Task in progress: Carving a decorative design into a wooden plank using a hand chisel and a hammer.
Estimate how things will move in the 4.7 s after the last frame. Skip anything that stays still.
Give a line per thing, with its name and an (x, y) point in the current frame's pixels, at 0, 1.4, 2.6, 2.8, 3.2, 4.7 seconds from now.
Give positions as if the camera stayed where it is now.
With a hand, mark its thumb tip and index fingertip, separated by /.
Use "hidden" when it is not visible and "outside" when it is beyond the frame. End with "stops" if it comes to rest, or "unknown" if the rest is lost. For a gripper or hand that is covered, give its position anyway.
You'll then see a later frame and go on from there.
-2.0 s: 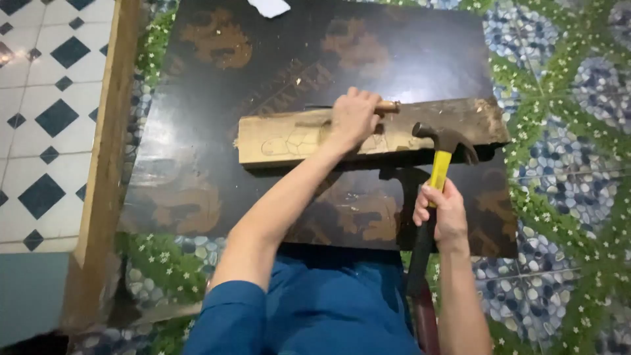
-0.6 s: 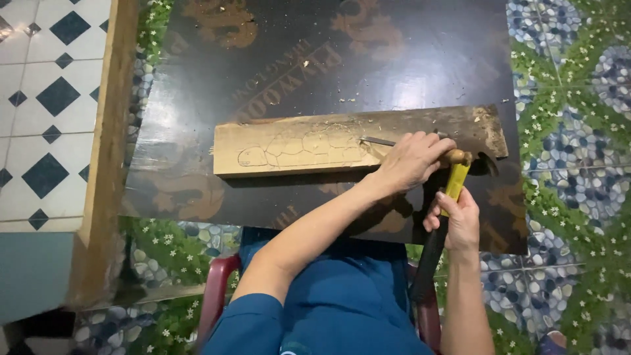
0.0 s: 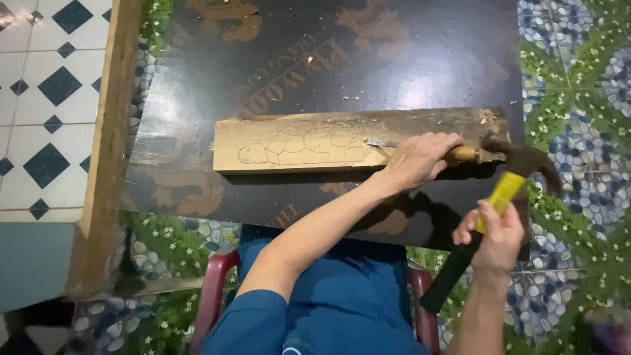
wood-handled chisel: (422, 149) (423, 150) (418, 145) (415, 144) (411, 142) (413, 138)
claw hammer with yellow and black handle: (488, 217) (518, 229) (511, 218) (495, 221) (492, 218) (502, 218)
left hand: (443, 161)/(456, 145) (448, 164)/(465, 141) (441, 160)/(450, 142) (438, 159)/(445, 142) (432, 155)/(442, 142) (435, 150)/(448, 131)
right hand: (482, 200)/(485, 203) (509, 220)/(509, 220) (503, 205)/(500, 215) (485, 205)/(485, 216) (484, 206)/(483, 219) (493, 207)/(491, 221)

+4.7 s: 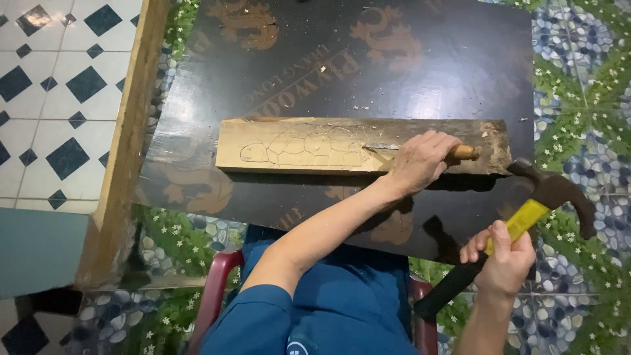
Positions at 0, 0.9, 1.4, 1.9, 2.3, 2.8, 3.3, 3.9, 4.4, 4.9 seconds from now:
wooden plank with turtle drawing: (362, 145) (362, 145) (362, 145) (362, 145) (362, 145) (362, 145) (353, 149) (340, 157) (340, 152) (340, 152)
wood-handled chisel: (420, 149) (420, 149) (414, 147) (408, 146) (400, 145) (325, 145) (324, 147) (311, 153) (389, 162) (399, 156)
claw hammer with yellow and black handle: (506, 233) (493, 219) (483, 220) (490, 211) (479, 218) (518, 173) (500, 182) (489, 238) (479, 238) (482, 239)
left hand: (442, 162)/(455, 144) (444, 163)/(452, 143) (431, 150)/(442, 143) (429, 145)/(435, 143) (444, 146)/(431, 141) (345, 143)/(343, 138) (350, 149)/(341, 142) (333, 161)/(347, 143) (424, 167)/(420, 162) (426, 174)/(428, 155)
right hand: (497, 222)/(495, 235) (488, 206)/(489, 215) (476, 200)/(478, 211) (483, 193)/(487, 203) (475, 199)/(478, 205) (510, 154)/(519, 158) (488, 164)/(496, 166) (480, 220)/(486, 211) (472, 222)/(469, 232) (476, 224)/(473, 232)

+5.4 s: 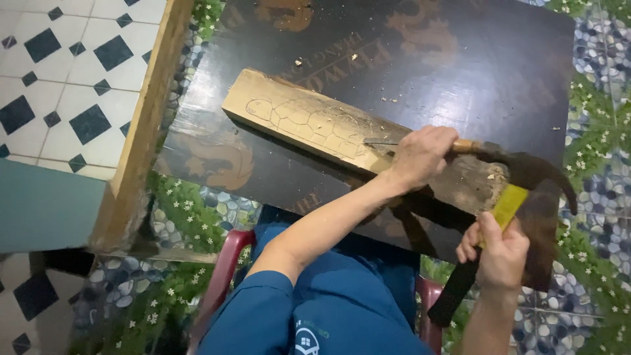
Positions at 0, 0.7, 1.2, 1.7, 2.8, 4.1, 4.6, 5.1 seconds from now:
claw hammer with yellow and black handle: (491, 227) (494, 223) (496, 227) (507, 207) (515, 219) (497, 215) (488, 214) (483, 213)
left hand: (449, 143)/(452, 142) (437, 144)/(445, 139) (435, 139)/(452, 138) (446, 137)/(449, 134) (459, 137)/(450, 136) (448, 143)/(447, 145) (460, 141)/(447, 139) (454, 141)/(442, 137)
right hand: (483, 213)/(481, 230) (485, 210)/(485, 221) (487, 214)/(484, 227) (501, 190)/(493, 199) (510, 203)/(500, 218) (487, 199)/(484, 214) (480, 199)/(477, 219) (471, 196)/(468, 223)

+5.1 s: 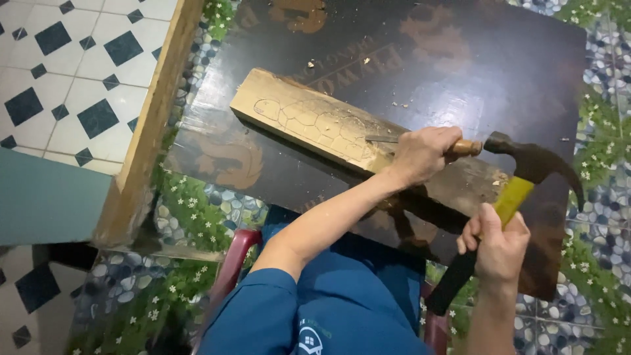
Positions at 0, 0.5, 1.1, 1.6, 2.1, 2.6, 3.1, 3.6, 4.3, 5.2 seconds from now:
wooden plank with turtle drawing: (370, 143) (370, 143) (370, 143) (369, 146) (377, 156) (383, 147) (383, 150) (380, 161) (374, 158) (374, 158)
wood-handled chisel: (424, 143) (427, 150) (341, 113) (305, 122) (315, 167) (337, 187) (359, 214) (364, 236) (449, 195) (445, 173)
claw hammer with yellow and black handle: (494, 221) (518, 222) (480, 239) (448, 222) (458, 141) (426, 106) (414, 112) (410, 126) (533, 247) (529, 262)
left hand: (465, 148)/(453, 144) (456, 149)/(453, 152) (374, 107)/(379, 106) (341, 119)/(333, 106) (348, 165)/(338, 158) (368, 183)/(350, 178) (389, 211)/(364, 190) (400, 235)/(371, 207) (491, 217)/(477, 208) (488, 185)/(472, 180)
right hand: (482, 204)/(479, 231) (508, 204)/(502, 228) (468, 222)/(469, 236) (447, 200)/(445, 195) (448, 117)/(451, 109) (412, 85)/(414, 78) (390, 103)/(395, 107) (383, 123)/(388, 120) (523, 231)/(522, 244) (549, 265)/(505, 261)

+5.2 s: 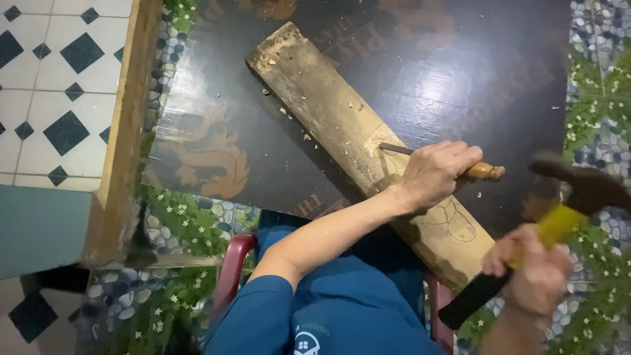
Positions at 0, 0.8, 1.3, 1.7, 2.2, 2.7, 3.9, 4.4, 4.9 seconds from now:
wood-handled chisel: (441, 160) (436, 153) (434, 152) (442, 154) (440, 150) (435, 150) (440, 157) (438, 154) (428, 144)
claw hammer with yellow and black handle: (532, 245) (505, 243) (518, 242) (518, 241) (512, 238) (526, 240) (526, 243) (509, 240) (522, 236)
left hand: (485, 169)/(469, 165) (478, 152)/(461, 158) (480, 154)/(461, 157) (488, 159)/(468, 159) (485, 149)/(468, 153) (486, 155)/(460, 155) (489, 165)/(466, 161) (487, 161)/(467, 159) (478, 149)/(457, 148)
right hand: (553, 246)/(509, 245) (496, 225)/(488, 247) (511, 225)/(503, 248) (513, 224)/(499, 249) (503, 222)/(489, 243) (528, 222)/(512, 250) (520, 229)/(510, 256) (499, 225)/(491, 251) (517, 219)/(508, 240)

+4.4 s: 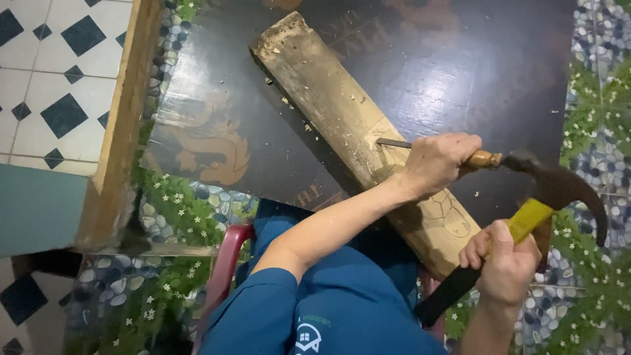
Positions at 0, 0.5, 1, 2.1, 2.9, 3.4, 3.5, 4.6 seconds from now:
wood-handled chisel: (439, 150) (430, 140) (439, 155) (425, 147) (438, 151) (430, 148) (432, 151) (449, 156)
claw hammer with yellow and black handle: (505, 237) (517, 233) (517, 238) (487, 242) (525, 252) (489, 244) (507, 247) (524, 248)
left hand: (487, 159)/(467, 156) (479, 146)/(458, 145) (487, 160)/(462, 161) (466, 144)/(451, 154) (486, 157)/(463, 160) (481, 155)/(456, 155) (486, 162)/(456, 159) (497, 165)/(474, 166)
right hand: (496, 222)/(487, 247) (514, 217)/(504, 236) (511, 222)/(498, 245) (478, 223)/(471, 247) (526, 237)/(502, 260) (478, 224)/(474, 246) (501, 225)/(490, 251) (518, 233)/(503, 253)

